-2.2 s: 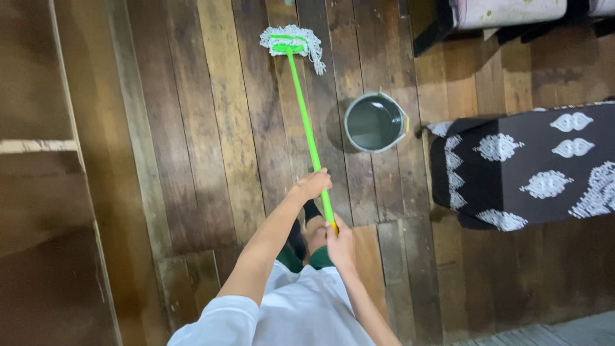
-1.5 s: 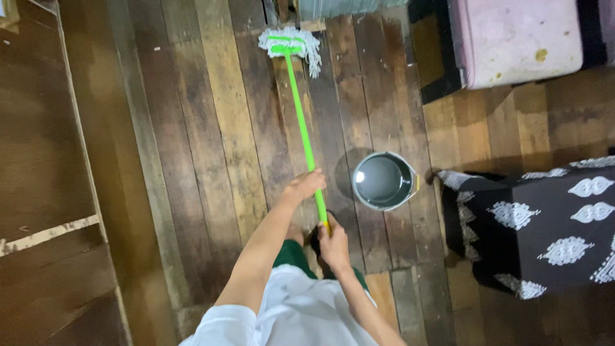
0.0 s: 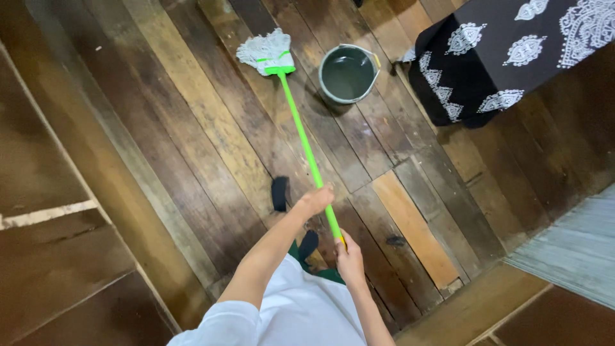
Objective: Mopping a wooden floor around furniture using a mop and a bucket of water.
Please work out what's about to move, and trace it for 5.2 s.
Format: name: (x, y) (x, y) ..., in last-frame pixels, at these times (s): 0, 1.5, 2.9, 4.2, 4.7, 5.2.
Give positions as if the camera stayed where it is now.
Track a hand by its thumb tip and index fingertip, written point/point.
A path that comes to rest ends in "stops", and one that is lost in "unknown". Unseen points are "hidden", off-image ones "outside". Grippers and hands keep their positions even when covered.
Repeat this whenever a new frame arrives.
green-handled string mop: (303, 136) outside (289, 94) (299, 99) (293, 37) outside
left hand: (324, 199)/(321, 201) (293, 71)/(296, 75) (302, 163)/(302, 165) (311, 165)/(313, 168) (301, 113)/(301, 117) (315, 62)/(313, 64)
right hand: (337, 238)/(337, 228) (293, 67)/(294, 63) (304, 187)/(302, 178) (304, 189)/(310, 183) (294, 121)/(300, 116) (314, 55)/(315, 54)

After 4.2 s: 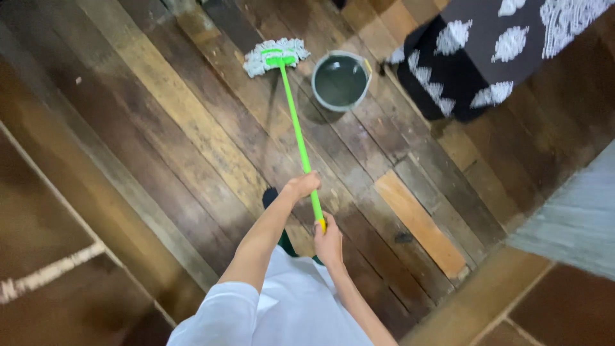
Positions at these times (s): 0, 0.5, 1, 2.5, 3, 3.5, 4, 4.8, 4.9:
green-handled string mop: (297, 127) (283, 66) (290, 13) (291, 101) (296, 136) (313, 168) (308, 156) (283, 40) (283, 24)
left hand: (315, 188)/(318, 189) (299, 137)/(299, 141) (306, 85)/(305, 88) (301, 167)/(305, 168) (298, 205)/(302, 203) (320, 228)/(325, 228) (318, 213)/(319, 215) (298, 112)/(297, 116) (299, 96)/(299, 99)
right hand: (317, 221)/(322, 213) (298, 154)/(302, 147) (309, 85)/(309, 83) (302, 192)/(304, 186) (302, 239)/(305, 229) (334, 271)/(335, 257) (325, 254)/(325, 244) (295, 123)/(297, 118) (298, 105)/(300, 99)

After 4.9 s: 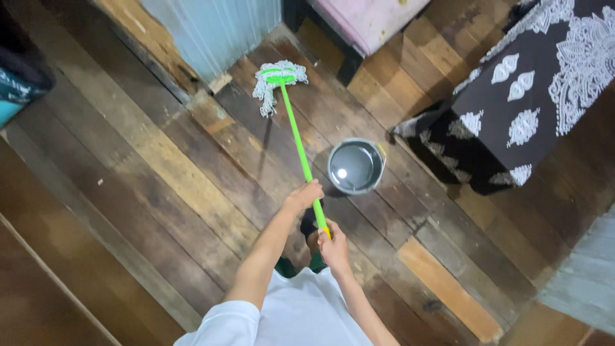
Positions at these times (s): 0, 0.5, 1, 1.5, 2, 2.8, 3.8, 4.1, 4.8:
green-handled string mop: (298, 141) (298, 87) (295, 94) (310, 164) (321, 230) (342, 293) (315, 210) (318, 172) (318, 121)
left hand: (316, 197)/(316, 200) (313, 151)/(313, 153) (308, 160)/(312, 160) (320, 220)/(322, 222) (332, 284)/(333, 283) outside/(352, 345) (323, 265)/(324, 265) (329, 230)/(326, 232) (334, 183)/(332, 184)
right hand: (322, 229)/(322, 219) (319, 163)/(321, 157) (319, 177)/(319, 169) (334, 259)/(333, 247) (348, 342)/(347, 324) outside (330, 320)/(331, 302) (333, 271)/(335, 255) (341, 211)/(341, 198)

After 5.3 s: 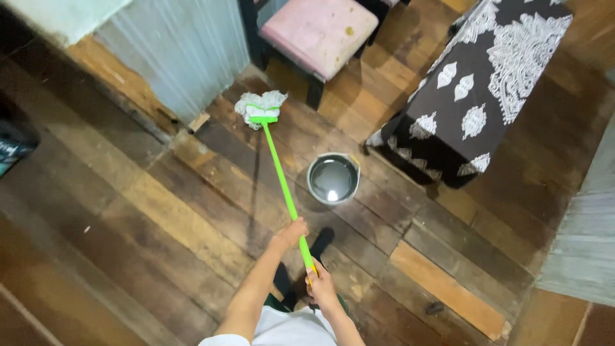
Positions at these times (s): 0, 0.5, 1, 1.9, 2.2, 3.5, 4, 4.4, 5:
green-handled string mop: (281, 175) (304, 220) (318, 246) (278, 176) (274, 147) (288, 168) (304, 242) (316, 274) (302, 241)
left hand: (304, 234)/(304, 236) (326, 270)/(331, 270) (337, 295)/(340, 294) (303, 225)/(303, 227) (298, 199)/(300, 201) (310, 222)/(313, 224) (324, 291)/(330, 289) (336, 319)/(340, 317) (320, 282)/(322, 284)
right hand: (309, 270)/(307, 256) (339, 319)/(335, 302) outside/(354, 335) (306, 260)/(305, 247) (301, 222)/(301, 212) (318, 257)/(318, 242) outside/(342, 329) outside (333, 344)/(331, 328)

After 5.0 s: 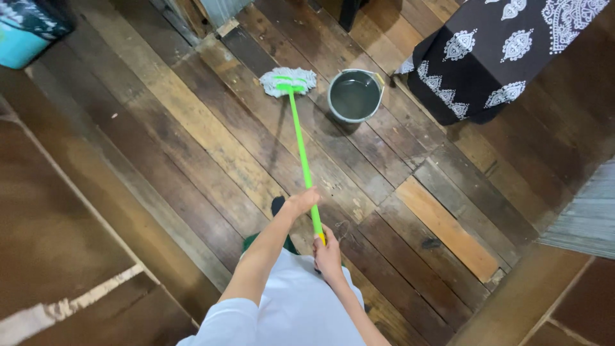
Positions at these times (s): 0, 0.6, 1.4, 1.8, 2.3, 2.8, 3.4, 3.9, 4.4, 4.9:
green-handled string mop: (302, 149) (292, 72) (289, 13) (289, 47) (296, 105) (317, 156) (308, 130) (292, 79) (292, 39) outside
left hand: (315, 200)/(317, 203) (310, 136)/(310, 138) (305, 78)/(306, 81) (308, 110)/(308, 115) (311, 171)/(313, 173) (327, 217)/(331, 217) (318, 188)/(320, 193) (302, 141)/(305, 142) (308, 103)/(309, 107) (300, 67)/(299, 69)
right hand: (315, 235)/(316, 224) (307, 145)/(308, 139) (307, 75)/(307, 72) (306, 117)/(308, 113) (315, 188)/(315, 180) (338, 252)/(338, 239) (323, 216)/(323, 204) (304, 148)/(306, 141) (309, 100)/(311, 94) (298, 58)/(302, 54)

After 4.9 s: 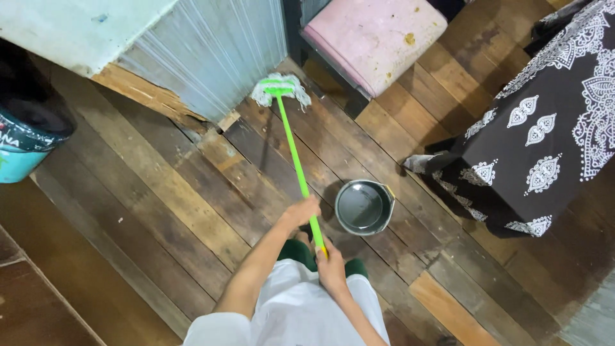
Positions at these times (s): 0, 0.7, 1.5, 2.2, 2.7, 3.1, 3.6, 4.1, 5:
green-handled string mop: (294, 154) (305, 194) (323, 284) (342, 345) (324, 284) (313, 241) (307, 189) (299, 153) (315, 225)
left hand: (315, 214)/(314, 215) (324, 247)/(324, 249) (340, 328)/(342, 322) outside (340, 325)/(339, 322) (331, 285)/(331, 288) (328, 237)/(327, 236) (315, 209)/(317, 212) (330, 274)/(333, 275)
right hand: (317, 248)/(320, 234) (327, 299)/(329, 280) outside outside outside outside/(337, 332) (330, 280)/(331, 265) (323, 241)/(325, 228) (345, 330)/(339, 318)

